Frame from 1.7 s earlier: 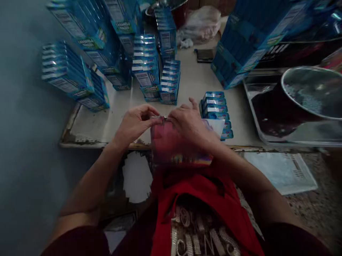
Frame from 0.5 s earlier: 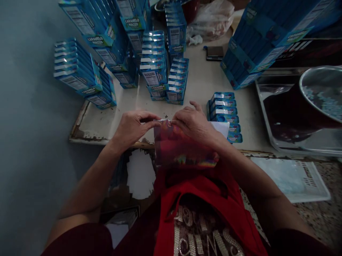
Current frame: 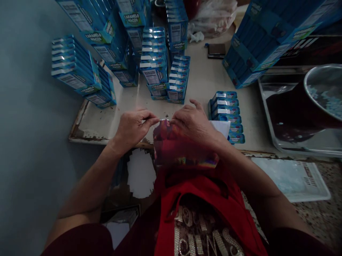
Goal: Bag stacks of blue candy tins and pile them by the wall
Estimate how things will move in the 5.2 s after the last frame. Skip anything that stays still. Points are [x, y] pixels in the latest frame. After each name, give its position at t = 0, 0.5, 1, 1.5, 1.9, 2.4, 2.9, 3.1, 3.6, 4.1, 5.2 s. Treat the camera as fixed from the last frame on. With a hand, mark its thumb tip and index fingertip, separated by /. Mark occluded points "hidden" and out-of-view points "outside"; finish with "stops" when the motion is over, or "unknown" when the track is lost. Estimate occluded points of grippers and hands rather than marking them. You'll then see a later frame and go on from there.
holographic sticker sheet: [186, 145] [186, 147] [182, 143] [178, 138] [179, 138] [177, 134] [177, 134] [177, 130] [179, 132] [177, 133] [146, 138]
left hand: [159, 119]/[157, 123] [164, 122]/[162, 115] [158, 120]/[158, 122] [156, 115]/[152, 117] [155, 114]/[153, 115] [144, 113]/[144, 113] [145, 114]/[142, 114] [144, 109]/[139, 110] [145, 104]/[141, 109] [144, 107]/[140, 112] [132, 100]/[126, 103]
right hand: [172, 120]/[172, 126] [171, 119]/[173, 125] [175, 123]/[172, 115] [202, 115]/[201, 108] [201, 109]/[204, 111] [194, 103]/[196, 105] [193, 102]/[196, 104] [196, 100]/[195, 99] [150, 109]/[148, 108] [149, 124]/[145, 119] [183, 107]/[189, 112]

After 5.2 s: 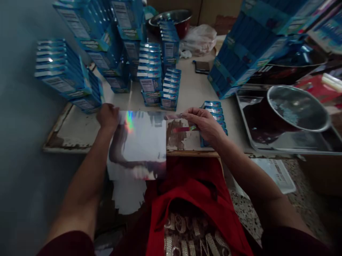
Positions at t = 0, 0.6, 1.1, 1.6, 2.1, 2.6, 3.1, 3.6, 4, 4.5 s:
holographic sticker strip: [175, 116] [206, 115] [219, 116] [211, 125] [210, 123] [209, 124] [210, 124] [213, 124] stops
holographic sticker strip: [183, 129] [217, 128] [235, 126] [221, 138] [219, 138] [219, 138] [222, 135] [228, 129] [229, 127] [214, 131]
left hand: [124, 105]/[118, 109] [202, 115]/[192, 119] [221, 115]/[207, 118] [209, 124]/[200, 126] [211, 123]/[201, 125] [208, 124]/[199, 126] [212, 126]/[201, 127] [225, 131]/[218, 120] [225, 131]/[214, 135] [212, 130]/[202, 133]
right hand: [180, 113]/[184, 118] [215, 114]/[216, 117] [224, 114]/[228, 118] [215, 124]/[218, 125] [215, 125]/[218, 126] [214, 125]/[219, 126] [214, 125]/[225, 126] [227, 107]/[238, 117] [227, 119]/[234, 118] [220, 131]/[226, 124]

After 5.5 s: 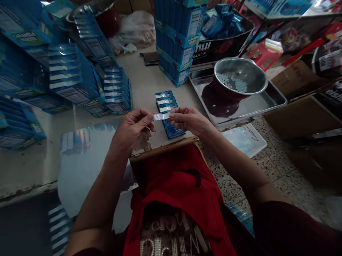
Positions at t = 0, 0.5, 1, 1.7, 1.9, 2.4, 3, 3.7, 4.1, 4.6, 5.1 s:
holographic sticker sheet: [92, 164] [92, 164] [92, 164] [92, 164] [102, 161] [116, 163] [129, 157] [135, 157] stops
holographic sticker strip: [162, 116] [167, 122] stops
left hand: [158, 114]/[152, 120] [162, 124]/[159, 130] [162, 124]/[160, 129] [151, 123]/[149, 124] [95, 132]/[85, 125] [82, 139]/[75, 139] [89, 138]/[87, 134] [90, 139]/[89, 141] [89, 136]/[86, 139] stops
right hand: [166, 114]/[170, 115] [174, 118]/[177, 119] [175, 119]/[177, 121] [178, 117]/[185, 111] [177, 121]/[182, 118] [124, 152]/[118, 142] [97, 136]/[92, 129] [103, 140]/[98, 129] [96, 141]/[91, 133] [100, 144]/[89, 134] [101, 148]/[93, 139]

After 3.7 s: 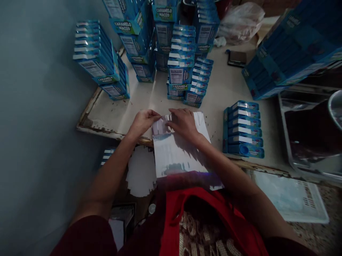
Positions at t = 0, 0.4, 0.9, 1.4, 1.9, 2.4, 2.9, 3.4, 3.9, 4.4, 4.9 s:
holographic sticker sheet: [184, 150] [185, 150] [183, 149] [182, 149] [178, 145] [168, 143] stops
tray of six blue candy tins: [243, 130] [243, 130] [243, 130] [243, 130] [243, 130] [243, 130] [243, 130] [243, 130] [243, 130] [246, 130] [233, 124]
holographic sticker strip: hidden hidden hidden hidden [170, 133] [235, 152] [267, 171] [257, 155] [264, 155] [264, 155] hidden
holographic sticker strip: hidden hidden hidden hidden hidden hidden [254, 190] [246, 175] [280, 177] [260, 165] [255, 158]
left hand: [163, 117]/[159, 117] [164, 114]/[159, 115] [163, 114]/[159, 116] [163, 115]/[159, 115] [157, 107]/[155, 108] [220, 150]/[209, 138] [248, 162]/[232, 156] [244, 152]/[231, 147] [231, 141]/[219, 135] [258, 135]/[245, 128] [239, 126]/[232, 119]
right hand: [168, 122]/[168, 110] [165, 120]/[163, 112] [166, 125]/[162, 112] [165, 128]/[162, 118] [175, 135]/[175, 136] [235, 149]/[234, 151] [259, 160]/[256, 165] [252, 149]/[251, 154] [271, 151]/[266, 145] [265, 135]/[243, 142] [251, 130]/[235, 140]

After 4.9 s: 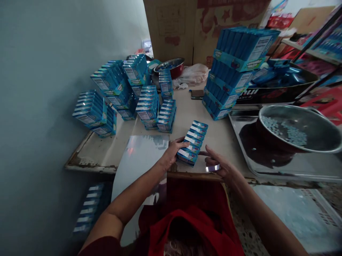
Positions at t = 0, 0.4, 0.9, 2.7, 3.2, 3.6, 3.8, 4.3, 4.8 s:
tray of six blue candy tins: [192, 142] [181, 123] [163, 103] stops
stack of blue candy tin trays: [236, 63] [236, 63] [236, 63] hidden [198, 137] [195, 139] [200, 142] stops
holographic sticker strip: [213, 168] [201, 144] [191, 129] hidden [219, 174] [226, 180] [249, 144] [206, 121] [201, 113]
left hand: [192, 143]/[192, 138] [179, 123]/[179, 119] [166, 101]/[161, 92] unknown
right hand: [203, 145]/[198, 155] [189, 125]/[189, 133] [176, 113]/[178, 119] unknown

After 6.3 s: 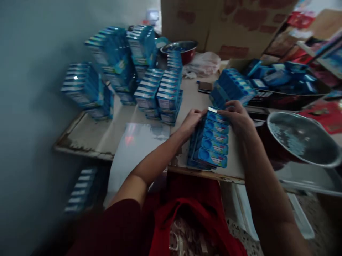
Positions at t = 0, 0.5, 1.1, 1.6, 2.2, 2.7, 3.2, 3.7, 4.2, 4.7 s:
holographic sticker sheet: [139, 156] [145, 158] [145, 156] [149, 159] [148, 163] [148, 160] [148, 163] stops
holographic sticker strip: hidden hidden hidden hidden hidden [141, 148] [153, 147] [191, 135] [209, 116] [213, 117]
holographic sticker strip: hidden hidden hidden hidden hidden hidden [161, 169] [204, 155] [220, 127] [227, 128]
left hand: [210, 108]/[202, 115] [149, 126]/[147, 124] [141, 136]/[138, 126] [132, 134]/[135, 136] [131, 137]/[133, 139] [130, 136]/[132, 137] [132, 143]/[151, 141] [188, 133]/[179, 134] [208, 115]/[199, 115] [212, 118]/[201, 123]
right hand: [215, 112]/[224, 106] [232, 129]/[246, 119] [155, 169]/[151, 157] [144, 139]/[141, 131] [141, 146]/[138, 140] [141, 148]/[144, 151] [160, 145]/[163, 150] [199, 135]/[204, 139] [215, 116]/[220, 119] [219, 118]/[229, 119]

